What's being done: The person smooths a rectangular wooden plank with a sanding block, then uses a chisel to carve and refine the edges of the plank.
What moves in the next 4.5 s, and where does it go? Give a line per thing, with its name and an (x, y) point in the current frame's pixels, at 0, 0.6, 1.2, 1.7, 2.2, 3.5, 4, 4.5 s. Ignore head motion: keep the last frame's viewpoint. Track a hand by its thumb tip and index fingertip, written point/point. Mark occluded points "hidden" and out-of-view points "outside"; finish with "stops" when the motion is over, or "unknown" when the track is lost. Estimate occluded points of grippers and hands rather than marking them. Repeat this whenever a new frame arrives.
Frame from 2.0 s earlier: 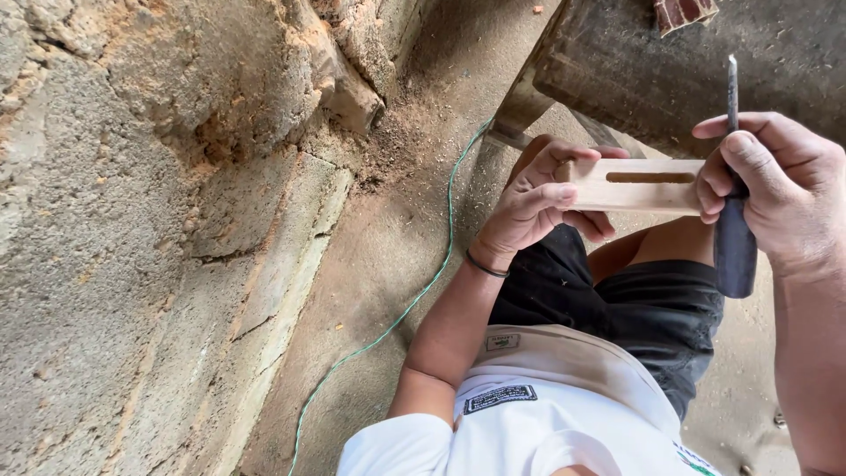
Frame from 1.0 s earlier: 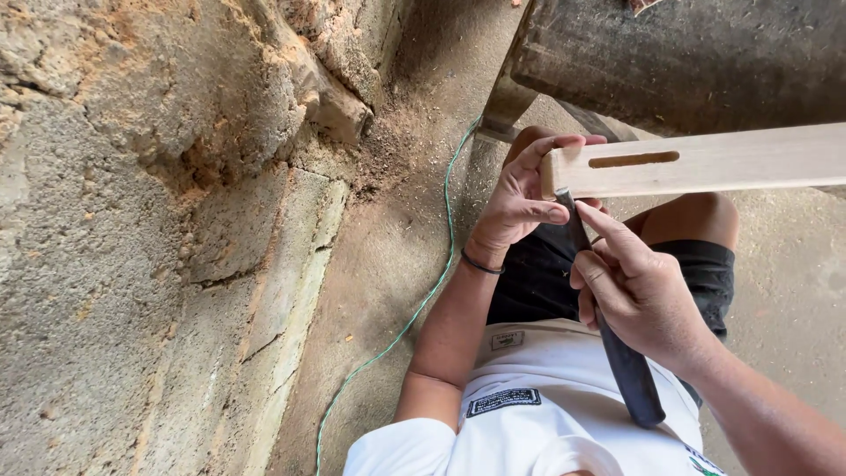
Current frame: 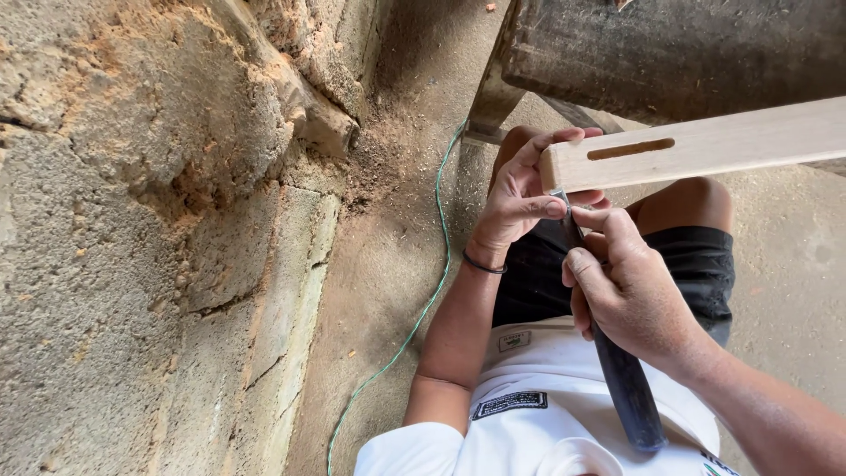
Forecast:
pale slotted wooden plank: (698, 147) (699, 150) (710, 147) (723, 146) (716, 148) (708, 147) stops
dark-handled chisel: (609, 337) (603, 327) (601, 325) (598, 303) (604, 319) (606, 314) stops
left hand: (564, 207)/(576, 135) (562, 205)/(576, 136) (564, 195)/(576, 130) (557, 171)/(575, 128) (567, 194)/(576, 128) (565, 185)/(575, 129) stops
right hand: (576, 254)/(563, 222) (573, 248)/(563, 215) (573, 243)/(558, 211) (569, 222)/(552, 194) (575, 238)/(557, 208) (576, 230)/(553, 202) (577, 226)/(553, 196) (576, 225)/(554, 195)

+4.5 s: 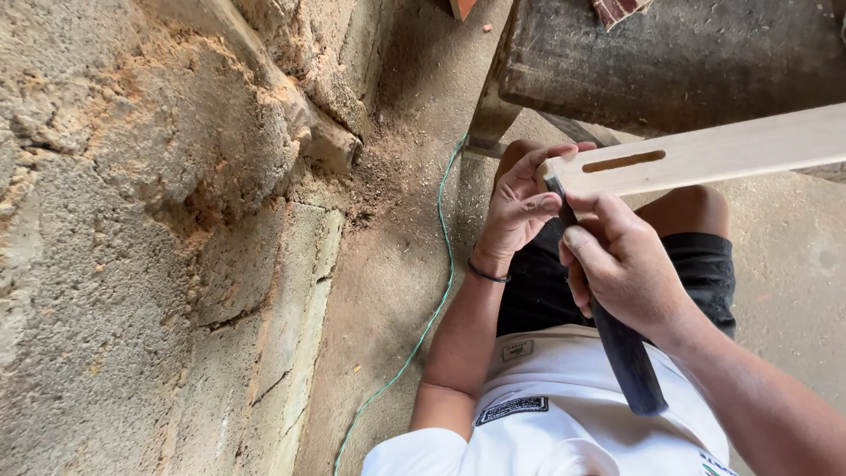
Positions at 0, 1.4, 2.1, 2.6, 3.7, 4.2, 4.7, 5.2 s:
pale slotted wooden plank: (695, 155) (710, 158) (718, 157) (699, 159) (705, 157) (702, 159) (699, 158) (714, 154)
dark-handled chisel: (605, 312) (612, 317) (618, 317) (581, 322) (579, 306) (596, 334) (582, 321) (585, 293)
left hand: (561, 197)/(569, 140) (561, 198)/(568, 144) (556, 193)/(570, 148) (560, 214)/(573, 145) (546, 180)/(568, 147) (541, 190)/(574, 147) (556, 202)/(574, 146) (551, 183)/(570, 145)
right hand: (573, 232)/(551, 204) (577, 231)/(554, 207) (582, 241)/(559, 207) (566, 260)/(556, 214) (561, 237)/(551, 199) (573, 266)/(564, 227) (562, 253)/(556, 216) (564, 231)/(552, 190)

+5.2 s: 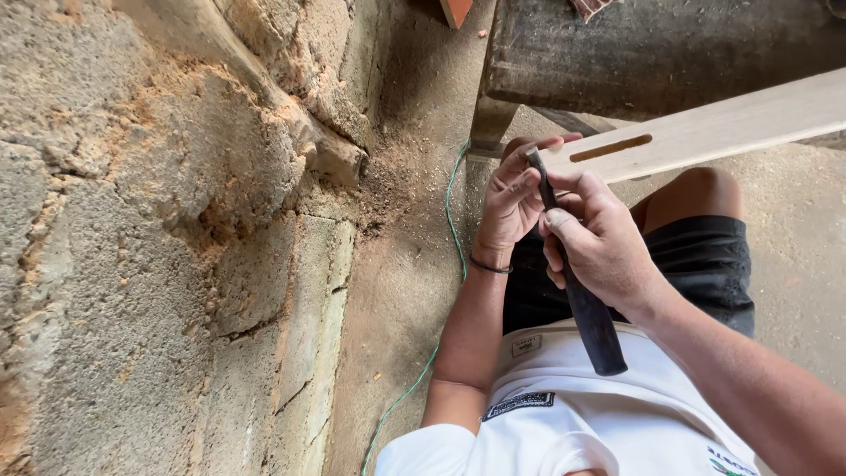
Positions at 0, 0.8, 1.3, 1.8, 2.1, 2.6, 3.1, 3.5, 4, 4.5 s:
pale slotted wooden plank: (693, 134) (685, 137) (675, 140) (674, 138) (672, 139) (681, 139) stops
dark-handled chisel: (576, 278) (582, 300) (617, 302) (598, 323) (590, 312) (600, 328) (603, 327) (605, 330) (594, 312) (598, 315)
left hand: (538, 176)/(555, 138) (539, 179)/(554, 137) (545, 193)/(560, 146) (548, 210)/(557, 148) (544, 202)/(557, 149) (548, 204)/(558, 144) (549, 207)/(558, 140) (549, 217)/(559, 142) (544, 199)/(556, 140) (542, 196)/(556, 142)
right hand: (551, 220)/(537, 181) (556, 233)/(543, 200) (588, 239)/(578, 209) (571, 256)/(560, 231) (565, 246)/(554, 220) (569, 256)/(557, 227) (571, 254)/(555, 223) (573, 258)/(556, 228) (565, 241)/(550, 212) (567, 245)/(551, 214)

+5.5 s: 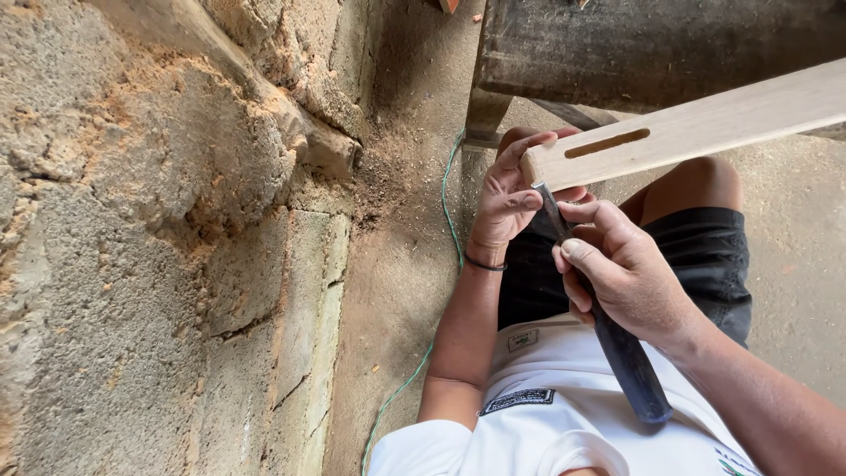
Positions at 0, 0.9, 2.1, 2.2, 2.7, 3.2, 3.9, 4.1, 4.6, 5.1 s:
pale slotted wooden plank: (687, 127) (682, 129) (681, 126) (677, 125) (668, 124) (676, 122) (668, 129) (688, 124) (730, 75) (758, 43)
dark-handled chisel: (601, 317) (600, 320) (584, 308) (586, 312) (582, 321) (576, 304) (714, 79) (789, 6) outside outside
folded reddish sandpaper: (582, 3) (582, 3) (582, 3) (582, 3) (582, 3) (582, 3) (582, 3) (582, 3) (582, 3) outside
left hand: (539, 202)/(551, 134) (515, 189)/(553, 132) (537, 197)/(549, 126) (537, 199)/(550, 127) (536, 203)/(549, 127) (531, 186)/(547, 125) (537, 179)/(547, 133) (544, 168)/(552, 129) (558, 104)/(543, 90) (448, 65)/(450, 55)
right hand: (567, 245)/(549, 218) (568, 256)/(557, 221) (554, 237)/(540, 207) (555, 241)/(541, 210) (552, 246)/(540, 211) (546, 235)/(535, 205) (682, 48)/outside outside outside outside

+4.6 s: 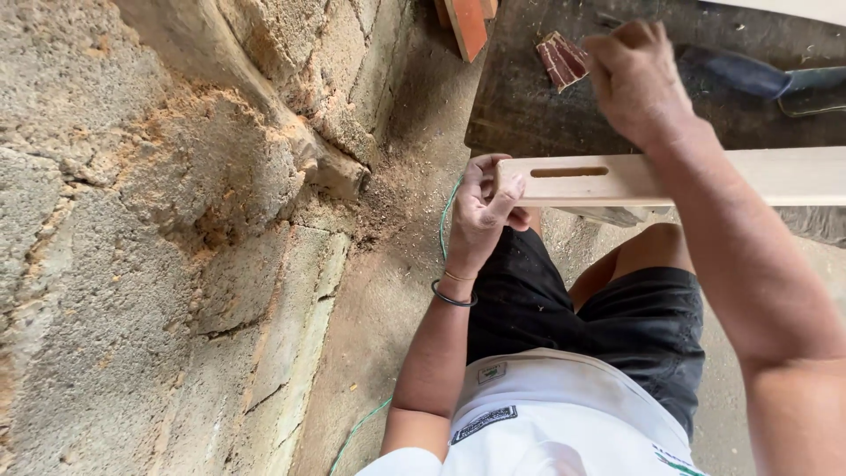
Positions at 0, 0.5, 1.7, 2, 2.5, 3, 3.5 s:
pale slotted wooden plank: (654, 178) (684, 153) (671, 156) (735, 137) (775, 139) (772, 131) (764, 129)
folded reddish sandpaper: (562, 61) (552, 51) (410, 125) (432, 109) (458, 96) (434, 69) (413, 71)
left hand: (517, 180)/(509, 165) (431, 135)/(435, 126) (433, 122)/(417, 118) (447, 90)/(429, 72) (480, 72)/(437, 58) (465, 55)/(438, 75) (450, 68)/(421, 84)
right hand: (597, 63)/(583, 57) (544, 48)/(564, 44) (516, 184)/(505, 114) (523, 148)/(514, 79) (528, 138)/(523, 77) (527, 131)/(523, 75) (521, 133)/(520, 74)

